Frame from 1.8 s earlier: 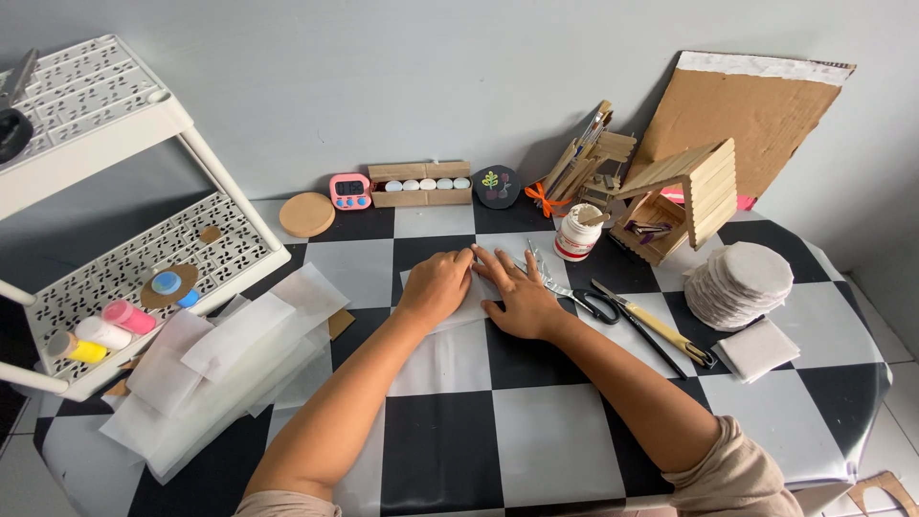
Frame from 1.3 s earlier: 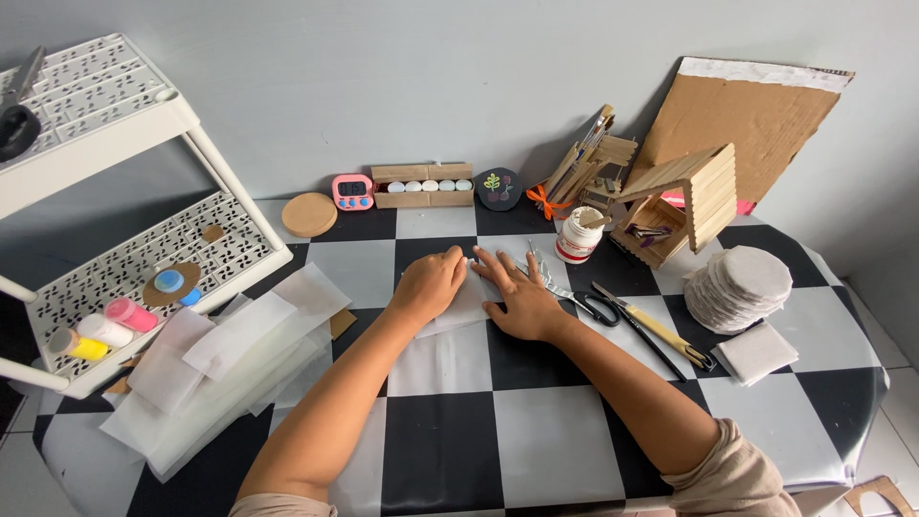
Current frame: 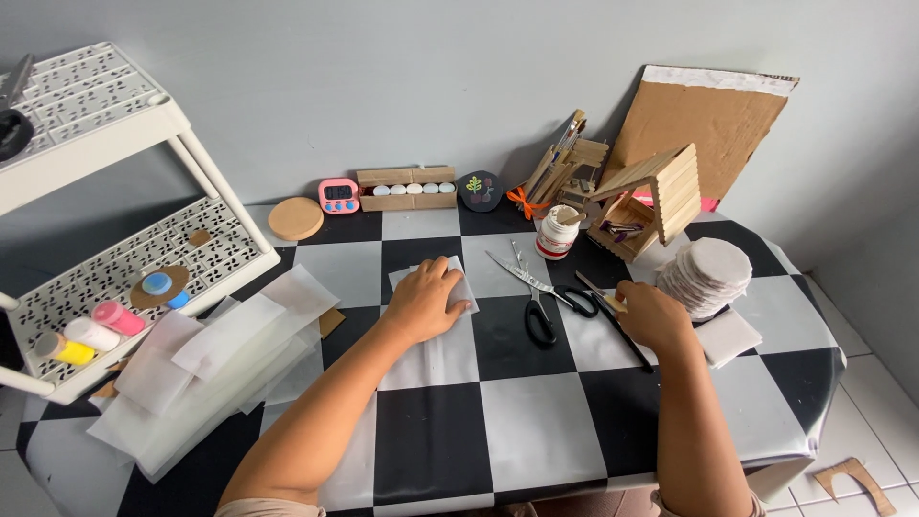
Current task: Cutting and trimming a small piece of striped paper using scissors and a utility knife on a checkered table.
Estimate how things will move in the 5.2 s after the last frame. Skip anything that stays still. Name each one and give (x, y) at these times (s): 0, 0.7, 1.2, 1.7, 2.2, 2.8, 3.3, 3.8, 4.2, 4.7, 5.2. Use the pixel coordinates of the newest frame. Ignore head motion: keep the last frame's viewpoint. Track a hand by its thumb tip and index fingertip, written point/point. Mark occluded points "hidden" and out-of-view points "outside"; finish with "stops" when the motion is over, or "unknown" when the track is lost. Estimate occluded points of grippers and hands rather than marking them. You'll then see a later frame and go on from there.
utility knife with cream handle: (626, 312) (547, 322) (532, 331) (532, 324) (528, 335) (528, 342) (528, 342) (528, 342) (528, 342) (524, 339) (516, 343)
black-handled scissors: (543, 293) (543, 293) (543, 293) (543, 293) (543, 293) (546, 285) (613, 292) (622, 277) (615, 278) stops
right hand: (626, 310)/(621, 301) (538, 323)/(533, 312) (527, 333)/(527, 331) (528, 331)/(524, 316) (521, 335)/(520, 322) (537, 319)/(546, 273) (605, 320)/(620, 293) (618, 305)/(622, 269) (608, 299)/(617, 264) (519, 337)/(523, 326) (512, 345)/(506, 336)

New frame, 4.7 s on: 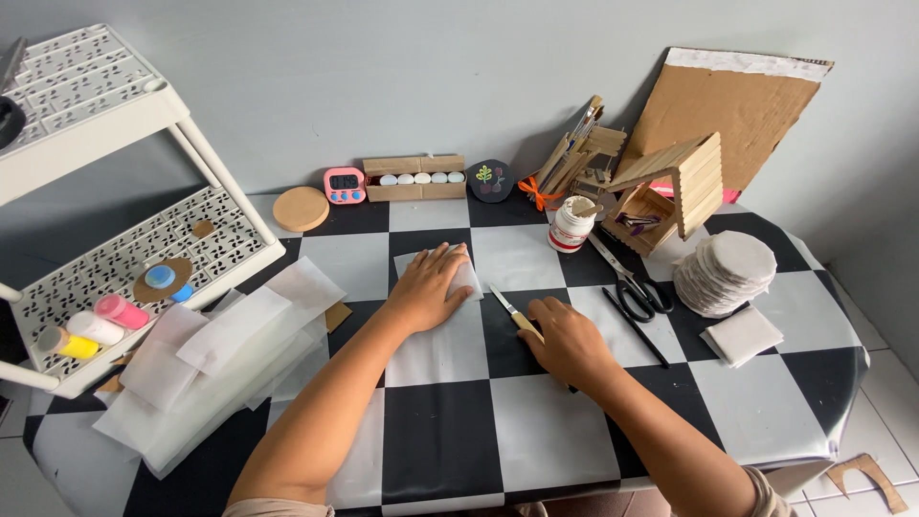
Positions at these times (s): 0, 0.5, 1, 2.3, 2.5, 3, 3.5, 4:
utility knife with cream handle: (534, 336) (526, 341) (522, 336) (515, 325) (509, 319) (507, 313) (495, 285) (511, 273)
right hand: (529, 334)/(533, 323) (522, 342)/(515, 333) (521, 339)/(513, 327) (510, 326)/(505, 314) (501, 317)/(496, 307) (506, 315)/(502, 306) (495, 282)/(491, 281) (515, 270)/(511, 265)

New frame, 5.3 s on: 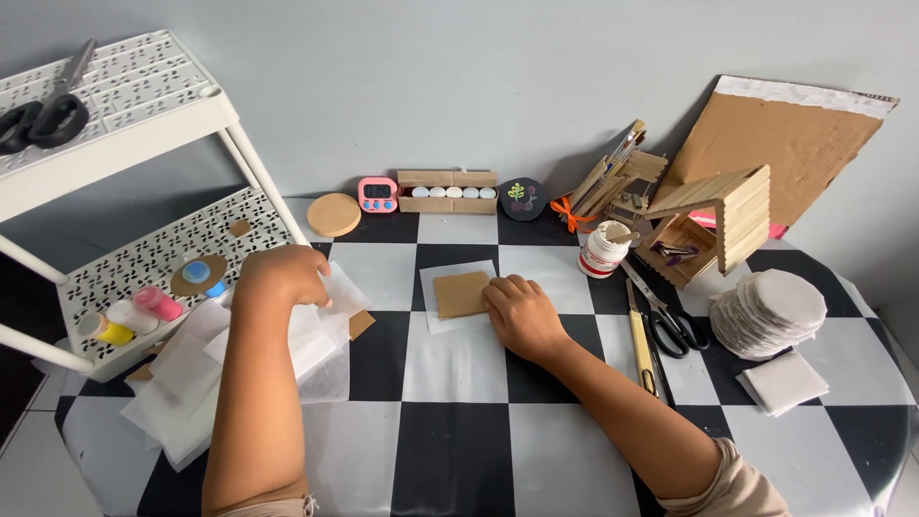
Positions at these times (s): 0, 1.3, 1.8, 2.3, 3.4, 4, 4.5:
translucent white paper sheet: (461, 297) (470, 285) (483, 281) (479, 270) (471, 272) (457, 258) (447, 249)
black-handled scissors: (661, 309) (661, 309) (661, 309) (661, 309) (654, 305) (654, 303) (691, 302)
red-striped card with brown back: (461, 294) (480, 291) (483, 282) (482, 269) (472, 271) (458, 256) (448, 248)
translucent white paper offcut: (310, 319) (279, 309) stops
left hand: (318, 301)/(324, 276) (472, 259)/(475, 238) (480, 270)/(479, 254) (481, 261)/(479, 274) (467, 268)/(463, 252) (451, 255)/(448, 243) (437, 247)/(435, 233)
right hand: (489, 305)/(486, 293) (506, 280)/(501, 269) (505, 281)/(505, 275) (508, 271)/(506, 273) (643, 286)/(648, 297) (658, 329)/(668, 309) (728, 304)/(709, 307)

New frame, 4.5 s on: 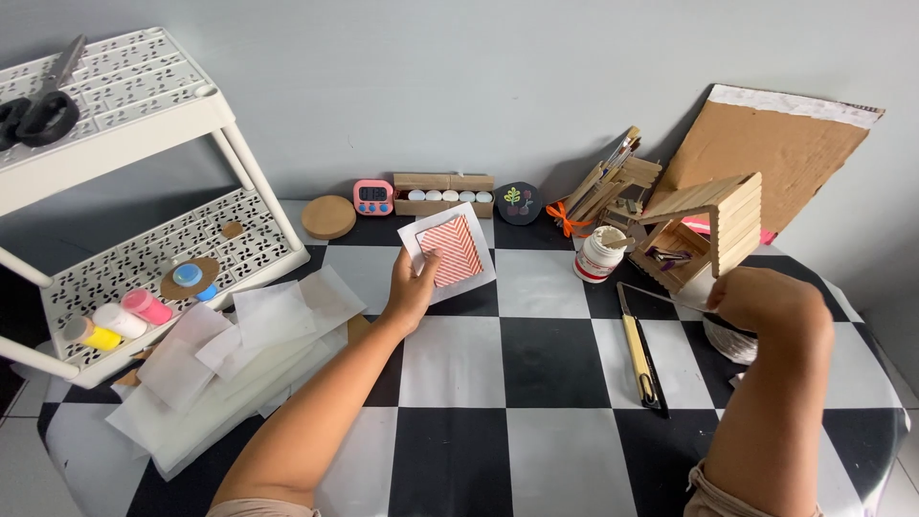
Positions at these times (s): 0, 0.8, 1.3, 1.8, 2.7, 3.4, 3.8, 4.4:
translucent white paper sheet: (448, 253) (429, 242) (432, 242) (431, 245) (408, 208) (436, 229) (447, 259) (443, 270)
black-handled scissors: (692, 306) (506, 283) (507, 280) (504, 296) (511, 293) (516, 291) (534, 291) (532, 302)
red-striped card with brown back: (449, 251) (431, 240) (433, 241) (433, 243) (408, 206) (436, 227) (446, 260) (443, 273)
left hand: (438, 250)/(435, 236) (424, 242)/(410, 226) (426, 244)/(412, 226) (428, 245)/(412, 225) (402, 205)/(382, 186) (431, 225)/(423, 209) (445, 250)/(442, 254) (445, 261)/(440, 267)
right hand: (728, 308)/(708, 311) (535, 316)/(505, 283) (518, 301)/(503, 274) (513, 312)/(501, 295) (515, 327)/(505, 312) (507, 306)/(512, 309) (529, 307)/(532, 310) (526, 325)/(527, 321)

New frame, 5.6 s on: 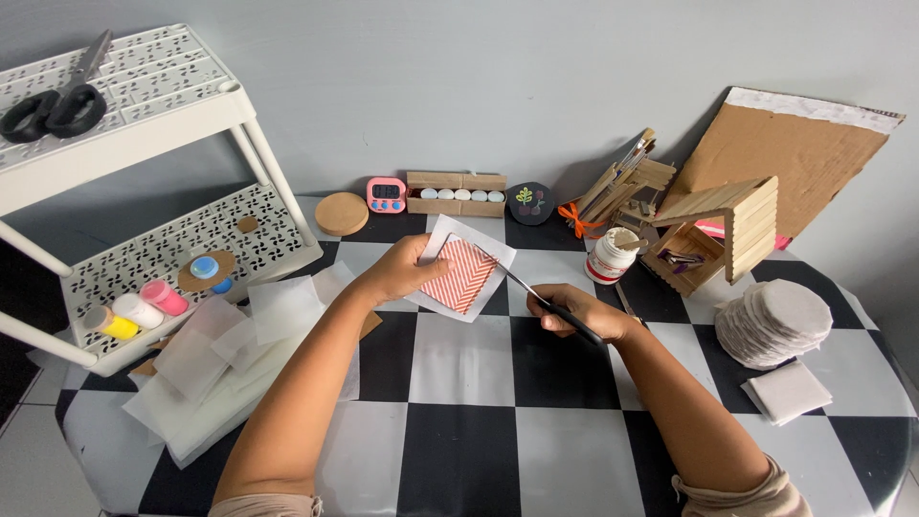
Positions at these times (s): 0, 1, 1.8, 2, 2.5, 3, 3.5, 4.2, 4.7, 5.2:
left hand: (457, 260)/(451, 267) (454, 260)/(449, 265) (457, 263)/(451, 270) (455, 264)/(449, 270) (460, 267)/(451, 274) (460, 268)/(450, 277) (460, 270)/(450, 278) (460, 270)/(450, 277) (454, 268)/(452, 271) (447, 256)/(452, 239)

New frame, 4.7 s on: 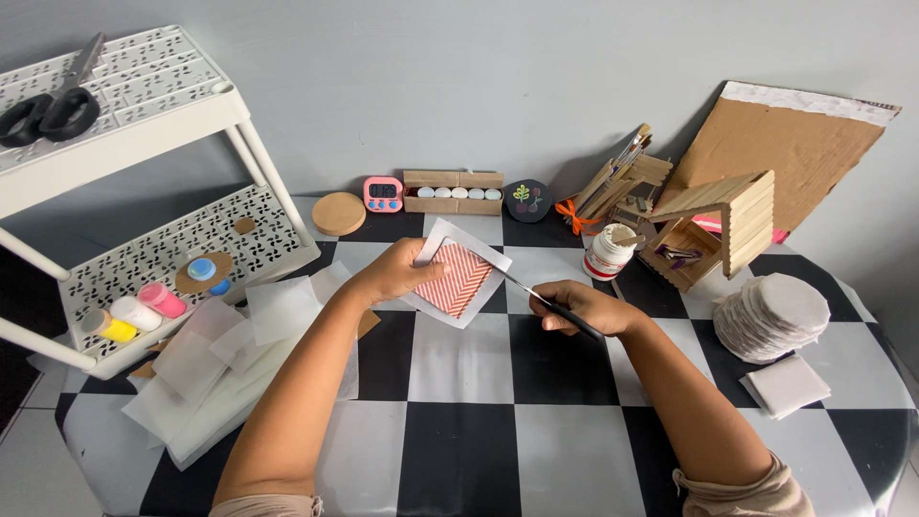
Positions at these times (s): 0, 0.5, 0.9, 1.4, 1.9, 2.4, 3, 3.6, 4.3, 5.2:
translucent white paper sheet: (455, 273) (460, 253) (466, 240) (448, 212) (462, 222) (466, 227) (470, 231) (469, 233) (458, 220) (508, 268)
black-handled scissors: (538, 297) (545, 290) (548, 284) (543, 283) (529, 307) (527, 307) (525, 307) (525, 309) (534, 306) (558, 268)
red-striped card with brown back: (452, 277) (460, 256) (466, 242) (450, 213) (466, 222) (473, 229) (478, 233) (476, 231) (465, 221) (510, 265)
left hand: (452, 267)/(449, 270) (445, 255)/(449, 238) (439, 245)/(438, 229) (426, 222)/(420, 206) (440, 230)/(435, 215) (449, 235)/(442, 219) (452, 238)/(447, 222) (453, 237)/(447, 221) (446, 230)/(439, 213) (514, 293)/(505, 270)
right hand: (534, 325)/(545, 320) (530, 311)/(539, 307) (534, 301)/(542, 301) (538, 298)/(538, 303) (519, 323)/(525, 324) (518, 326)/(523, 328) (518, 329)/(523, 328) (516, 333)/(524, 328) (525, 325)/(531, 321) (526, 277)/(534, 266)

